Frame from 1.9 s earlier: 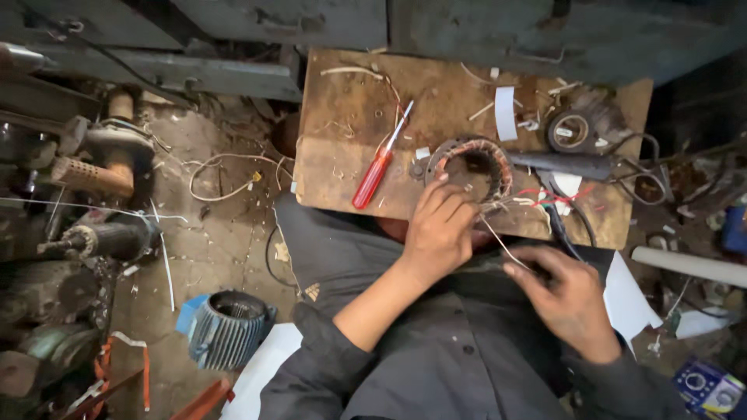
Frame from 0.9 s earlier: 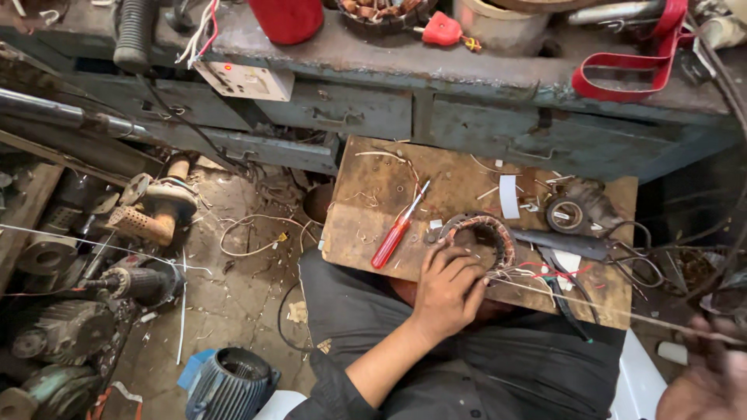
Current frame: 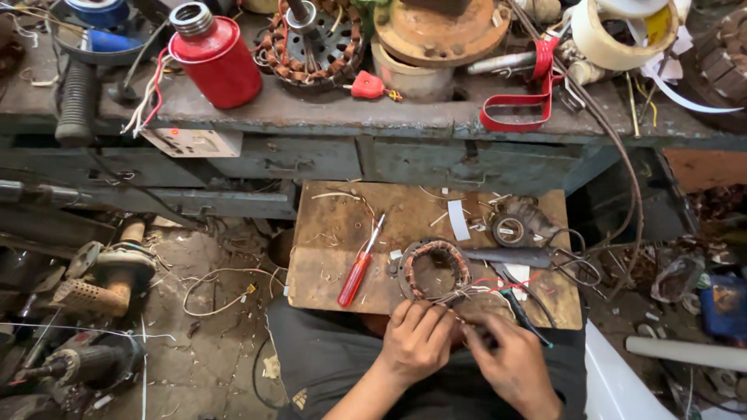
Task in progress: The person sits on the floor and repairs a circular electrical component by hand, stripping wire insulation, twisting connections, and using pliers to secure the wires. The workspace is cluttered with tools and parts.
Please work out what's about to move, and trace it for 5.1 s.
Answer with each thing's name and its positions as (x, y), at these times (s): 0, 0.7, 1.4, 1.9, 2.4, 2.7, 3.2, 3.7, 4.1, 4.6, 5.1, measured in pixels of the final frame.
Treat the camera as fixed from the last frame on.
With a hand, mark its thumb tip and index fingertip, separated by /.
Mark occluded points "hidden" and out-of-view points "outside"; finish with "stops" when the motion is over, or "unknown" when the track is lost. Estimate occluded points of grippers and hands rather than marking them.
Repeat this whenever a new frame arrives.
copper-wound motor stator with lead wires: (434, 271) (434, 271) (434, 271) (436, 284) (436, 287) stops
white binding string: (458, 315) (451, 316) (455, 332) (459, 350) (461, 351) (467, 341) (456, 317) (458, 341) (453, 327) (446, 353) (465, 347)
left hand: (447, 327)/(449, 310) (442, 331)/(445, 314) (438, 332)/(439, 324) (450, 355)/(448, 347) (451, 357)/(451, 349) (451, 344)/(455, 332) (446, 301)/(442, 294) (451, 297)/(444, 293) (453, 300)/(448, 295) (449, 304)/(443, 296) (437, 320)/(445, 314)
right hand: (468, 331)/(469, 313) (456, 336)/(458, 317) (489, 294)/(483, 278) (478, 307)/(473, 291) (473, 303)/(466, 289) (465, 306)/(461, 287) (462, 330)/(480, 326) outside (451, 338)/(463, 336) (453, 398)/(452, 391) (481, 352)/(476, 361)

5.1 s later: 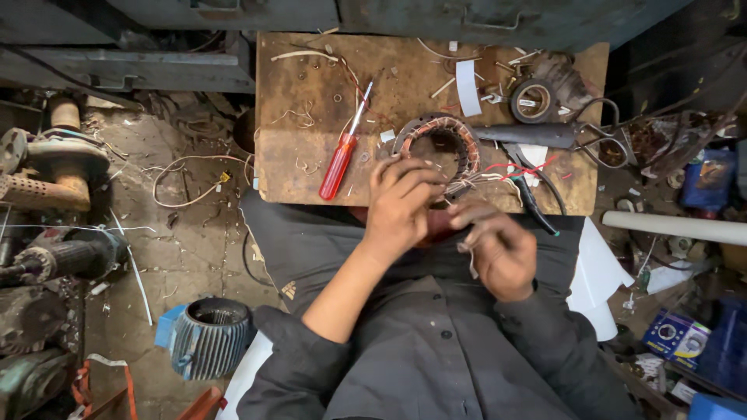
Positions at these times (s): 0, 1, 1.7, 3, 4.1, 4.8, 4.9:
white binding string: (460, 228) (433, 237) (472, 229) (437, 213) (446, 236) stops
left hand: (427, 196)/(438, 190) (434, 208)/(434, 190) (424, 207)/(415, 219) (429, 239)/(432, 230) (433, 233)/(431, 228) (425, 229)/(424, 223) (422, 224)/(419, 218)
right hand: (479, 233)/(471, 241) (424, 268)/(432, 263) (507, 242)/(518, 245) (444, 236)/(441, 223) (488, 178)/(482, 166) (459, 183)/(462, 163) (496, 180)/(500, 165)

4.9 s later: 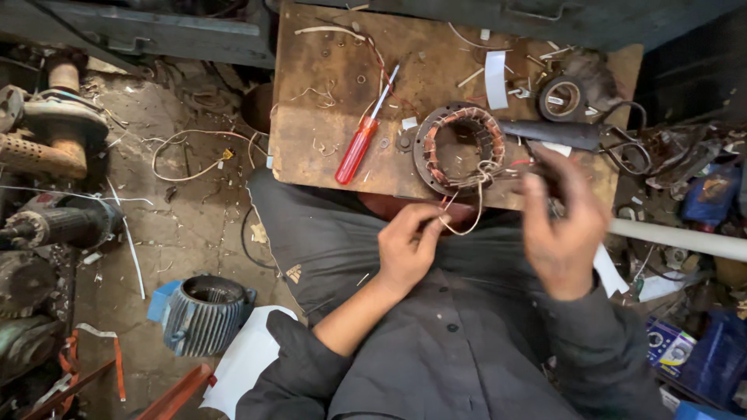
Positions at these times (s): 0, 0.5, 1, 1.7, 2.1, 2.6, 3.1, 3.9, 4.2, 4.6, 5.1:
white binding string: (463, 231) (439, 190) (426, 186) (415, 218) (442, 215) (443, 222) (442, 218) (440, 247) (464, 227) (504, 234) (532, 204)
left hand: (441, 218)/(438, 211) (451, 212)/(442, 207) (421, 234)/(420, 231) (380, 227)/(389, 228) (434, 237)/(436, 228) (431, 248)/(436, 240) (430, 245)/(434, 236) (450, 306)/(465, 282) (510, 386)/(493, 358) (458, 217)/(470, 200) (460, 208)/(473, 194)
right hand: (528, 179)/(532, 164) (469, 204)/(462, 188) (463, 187)/(468, 178) (461, 188)/(470, 177) (453, 195)/(473, 181) (460, 193)/(483, 182) (472, 202)/(457, 181) (445, 237)/(441, 228) (467, 254)/(453, 251) (533, 264)/(536, 254) (595, 215)/(608, 209)

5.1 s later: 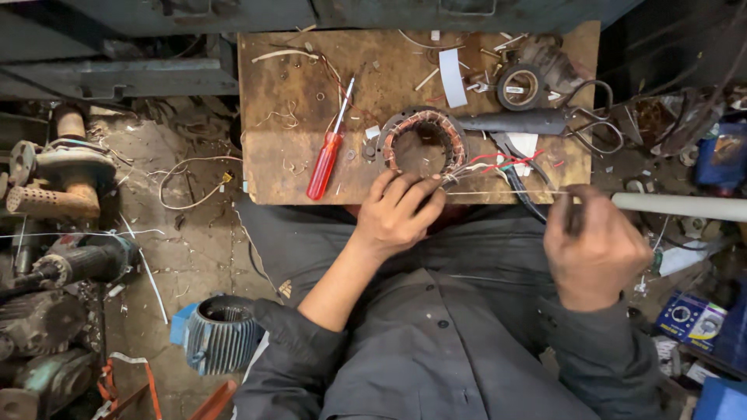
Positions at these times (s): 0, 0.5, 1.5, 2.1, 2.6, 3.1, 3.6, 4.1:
copper-wound motor stator with lead wires: (423, 147) (422, 148) (420, 145) (424, 146) (446, 176) (447, 178) (444, 174) (438, 150)
white binding string: (502, 192) (479, 201) (472, 218) (458, 196) (462, 236) (458, 235) (453, 227) (457, 184)
left hand: (430, 205)/(439, 191) (435, 192)/(432, 182) (430, 205)/(436, 191) (427, 184)/(428, 174) (438, 226)/(445, 216) (438, 225)/(447, 212) (436, 217)/(444, 201) (430, 185)/(429, 177)
right hand: (565, 197)/(576, 189) (546, 188)/(553, 167) (514, 204)/(522, 199) (485, 163)/(473, 144) (494, 212)/(488, 196) (489, 216)/(481, 197) (469, 212)/(471, 195) (472, 212)/(482, 202)

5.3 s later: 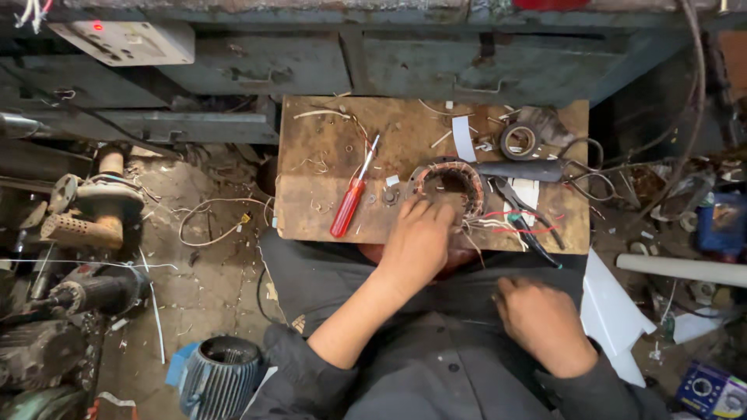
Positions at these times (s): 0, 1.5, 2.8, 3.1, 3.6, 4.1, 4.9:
copper-wound motor stator with lead wires: (447, 191) (447, 204) (445, 200) (447, 198) (448, 200) (449, 203) (470, 212)
white binding string: (474, 245) (464, 246) (467, 250) (471, 276) (479, 265) (474, 254) (450, 248)
left hand: (445, 229)/(447, 220) (482, 292)/(476, 279) (453, 238)/(460, 219) (463, 231)/(467, 222) (463, 240)/(469, 229) (457, 248)/(453, 234) (451, 252)/(448, 242)
right hand: (492, 298)/(504, 290) (464, 259)/(466, 262) (471, 283)/(470, 288) (472, 283)/(474, 286) (484, 283)/(483, 278) (490, 256)/(494, 249) (486, 220)/(509, 208)

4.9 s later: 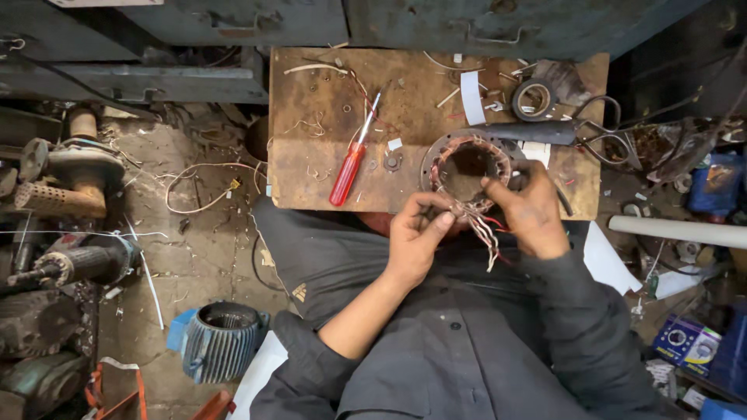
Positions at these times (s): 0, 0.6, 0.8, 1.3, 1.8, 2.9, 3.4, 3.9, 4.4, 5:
white binding string: (449, 212) (435, 220) (435, 224) (439, 229) (430, 215) (421, 233) (466, 199) (488, 185) (449, 230) (439, 216)
left hand: (450, 217)/(447, 205) (429, 215)/(429, 205) (426, 218)/(427, 209) (426, 222)/(425, 213) (419, 220)/(415, 200) (430, 216)/(426, 210) (457, 192)/(454, 181) (476, 188)/(474, 162) (447, 223)/(446, 211) (436, 209)/(433, 200)
right hand: (486, 181)/(510, 168) (487, 188)/(521, 174) (452, 221)/(450, 204) (453, 222)/(447, 207) (453, 219)/(445, 206) (467, 244)/(450, 221) (466, 231)/(458, 215) (469, 229)/(467, 208) (461, 239)/(450, 222) (454, 231)/(452, 215)

